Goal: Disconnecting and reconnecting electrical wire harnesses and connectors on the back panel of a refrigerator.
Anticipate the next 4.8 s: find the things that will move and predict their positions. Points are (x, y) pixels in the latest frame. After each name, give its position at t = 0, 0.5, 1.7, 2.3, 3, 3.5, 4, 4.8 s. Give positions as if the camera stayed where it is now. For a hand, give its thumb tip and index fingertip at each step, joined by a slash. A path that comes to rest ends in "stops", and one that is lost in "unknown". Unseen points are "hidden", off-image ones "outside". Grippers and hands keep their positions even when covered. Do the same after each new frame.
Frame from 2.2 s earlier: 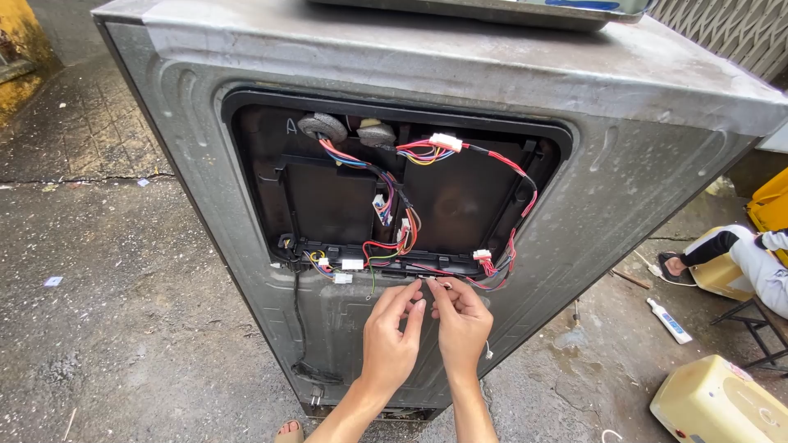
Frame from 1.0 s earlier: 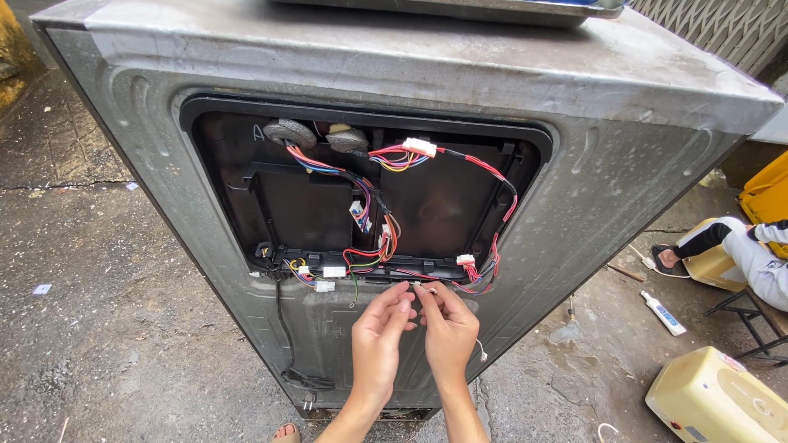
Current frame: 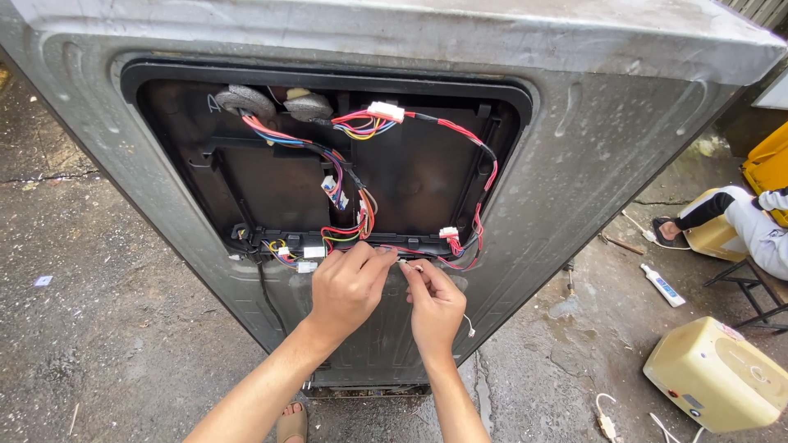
thin white wire with small connector: (417, 269) (419, 270) (435, 303) (457, 290) (482, 284) (466, 290) (466, 297) (447, 318)
left hand: (382, 250)/(391, 256) (324, 317)/(324, 302) (247, 321)/(255, 311) (347, 329)/(355, 299) (419, 301)/(414, 268) (423, 296)/(427, 272) (420, 300)/(426, 277) (415, 299)/(422, 278)
right hand: (406, 266)/(403, 272) (405, 265)/(409, 266) (439, 326)/(447, 316) (491, 328)/(490, 312) (509, 302)/(507, 287) (488, 296)/(483, 291) (490, 314)/(485, 310) (426, 292)/(428, 270)

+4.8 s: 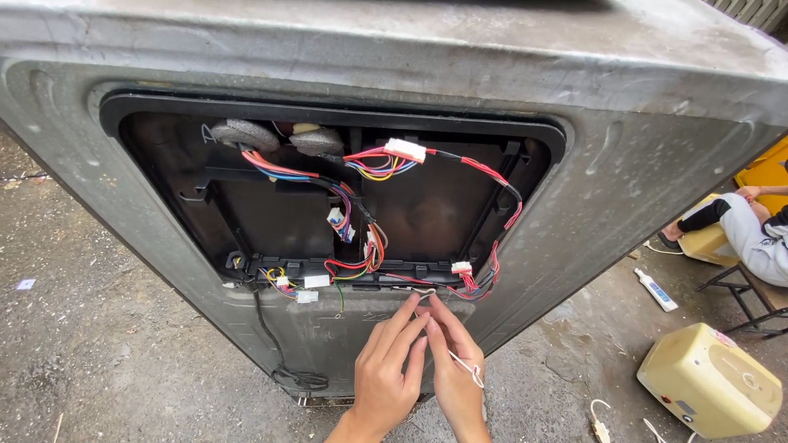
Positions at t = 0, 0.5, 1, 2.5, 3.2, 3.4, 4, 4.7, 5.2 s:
thin white wire with small connector: (453, 356) (458, 355) (501, 288) (475, 263) (476, 248) (476, 244) (481, 252) (482, 256) (480, 248)
left hand: (419, 337)/(427, 314) (425, 340)/(435, 307) (434, 344)/(437, 310) (432, 345)/(435, 315) (432, 346)/(436, 314) (431, 346)/(436, 315) (456, 337)/(462, 309) (467, 335)/(470, 302) (489, 335)/(479, 280)
right hand: (429, 325)/(431, 298) (430, 333)/(437, 309) (502, 290)/(521, 278) (508, 235)/(507, 233) (520, 203)/(519, 209) (524, 196)/(518, 197) (525, 208)/(520, 212) (525, 217)/(523, 220) (519, 222)/(518, 224)

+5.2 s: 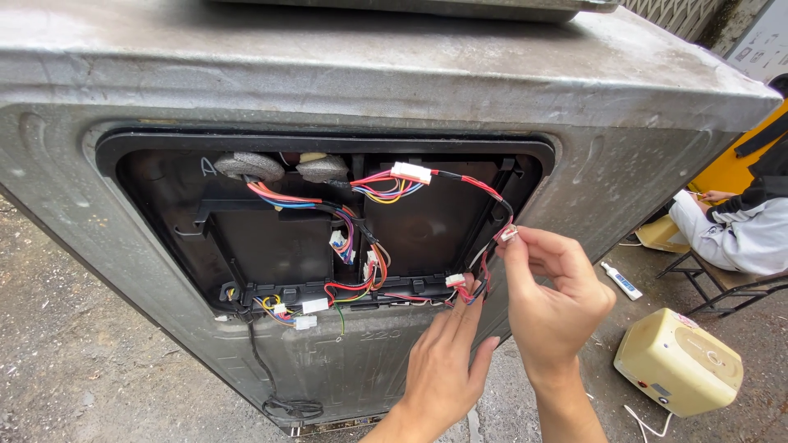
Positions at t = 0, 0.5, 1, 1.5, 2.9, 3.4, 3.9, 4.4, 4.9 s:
left hand: (494, 341)/(480, 289) (497, 341)/(479, 288) (498, 339)/(478, 286) (472, 361)/(457, 306) (386, 376)/(394, 359) (429, 358)/(436, 323) (428, 355)/(437, 327) (431, 356)/(436, 326) (435, 358)/(441, 324)
right hand: (519, 231)/(518, 234) (518, 214)/(510, 215) (517, 205)/(508, 207) (513, 284)/(515, 266) (473, 308)/(484, 294) (439, 315)/(440, 309) (442, 306)/(441, 308) (455, 301)/(464, 306) (461, 312)/(465, 305)

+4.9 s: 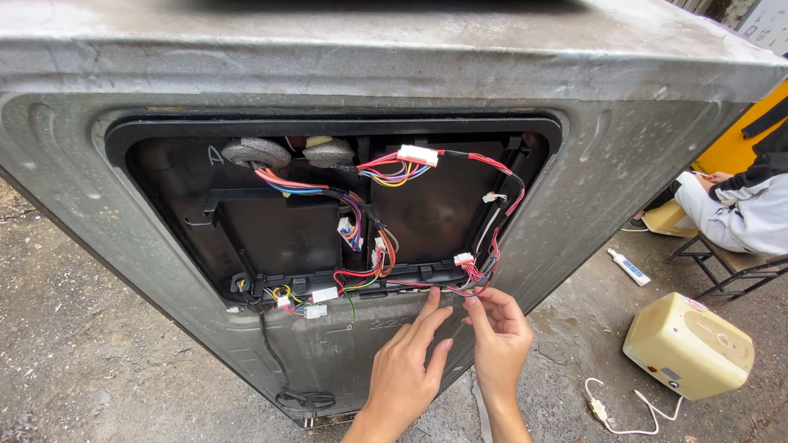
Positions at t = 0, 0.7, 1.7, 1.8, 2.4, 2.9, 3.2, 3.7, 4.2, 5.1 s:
black power cord with white connector and ground wire: (260, 308) (260, 308) (260, 308) (260, 308) (252, 307) (244, 301) (249, 301) (254, 312) (252, 316) (261, 312)
left hand: (447, 344)/(451, 311) (447, 349)/(450, 314) (287, 330)/(291, 312) (297, 328)/(307, 314) (276, 346)/(287, 343) (248, 309)/(243, 298) (240, 299)/(243, 299) (254, 329)/(245, 321) (250, 327)/(245, 343) (271, 322)/(253, 321)
right hand: (471, 298)/(475, 292) (453, 298)/(453, 294) (361, 343)/(359, 349) (354, 355)/(351, 361) (340, 379)/(338, 390) (324, 393)/(324, 404) (336, 390)/(335, 401) (328, 394)/(327, 405) (319, 405)/(318, 417) unknown

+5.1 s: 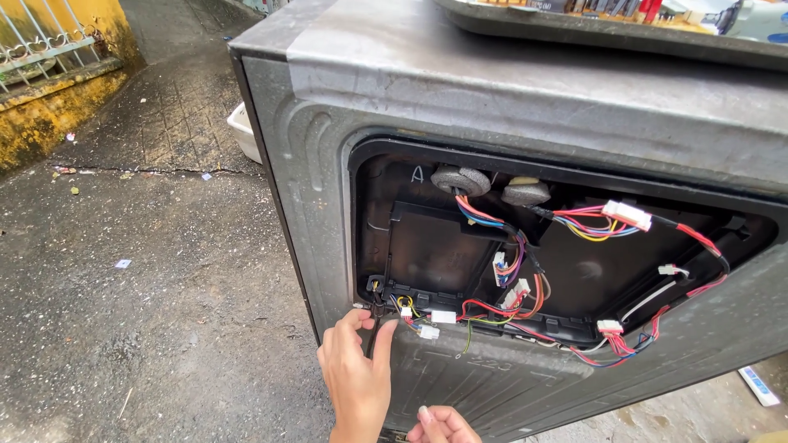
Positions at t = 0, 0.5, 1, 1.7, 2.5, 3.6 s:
black power cord with white connector and ground wire: (378, 313) (378, 312) (378, 342) (384, 348) (423, 340) (376, 317)
left hand: (387, 326)/(371, 320) (382, 323)/(375, 330) (384, 360)/(373, 375) (391, 367)/(381, 384) (420, 360)/(407, 367) (379, 334)/(387, 334)

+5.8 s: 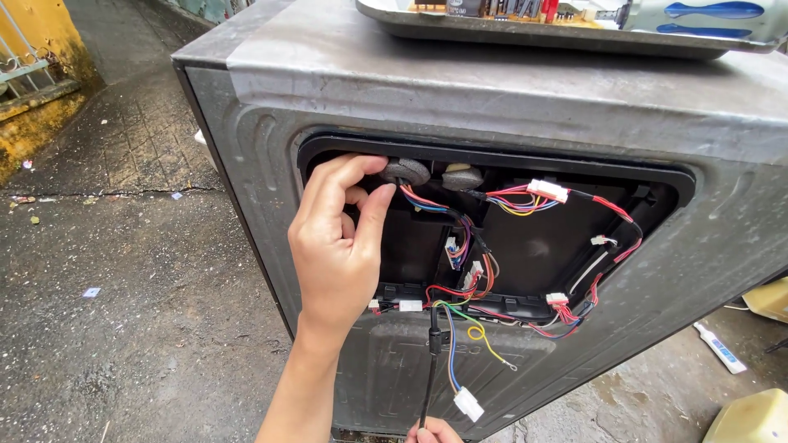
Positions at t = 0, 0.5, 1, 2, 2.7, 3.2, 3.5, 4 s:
black power cord with white connector and ground wire: hidden hidden (345, 356) (325, 339) (351, 311) (348, 320) (343, 340) (349, 323)
left hand: (385, 186)/(381, 168) (355, 222)/(356, 200) (356, 368)/(367, 337) (336, 353)/(348, 340) (361, 326)/(370, 327) (355, 336)/(365, 333) (349, 356)/(355, 355) (356, 340)/(361, 335)

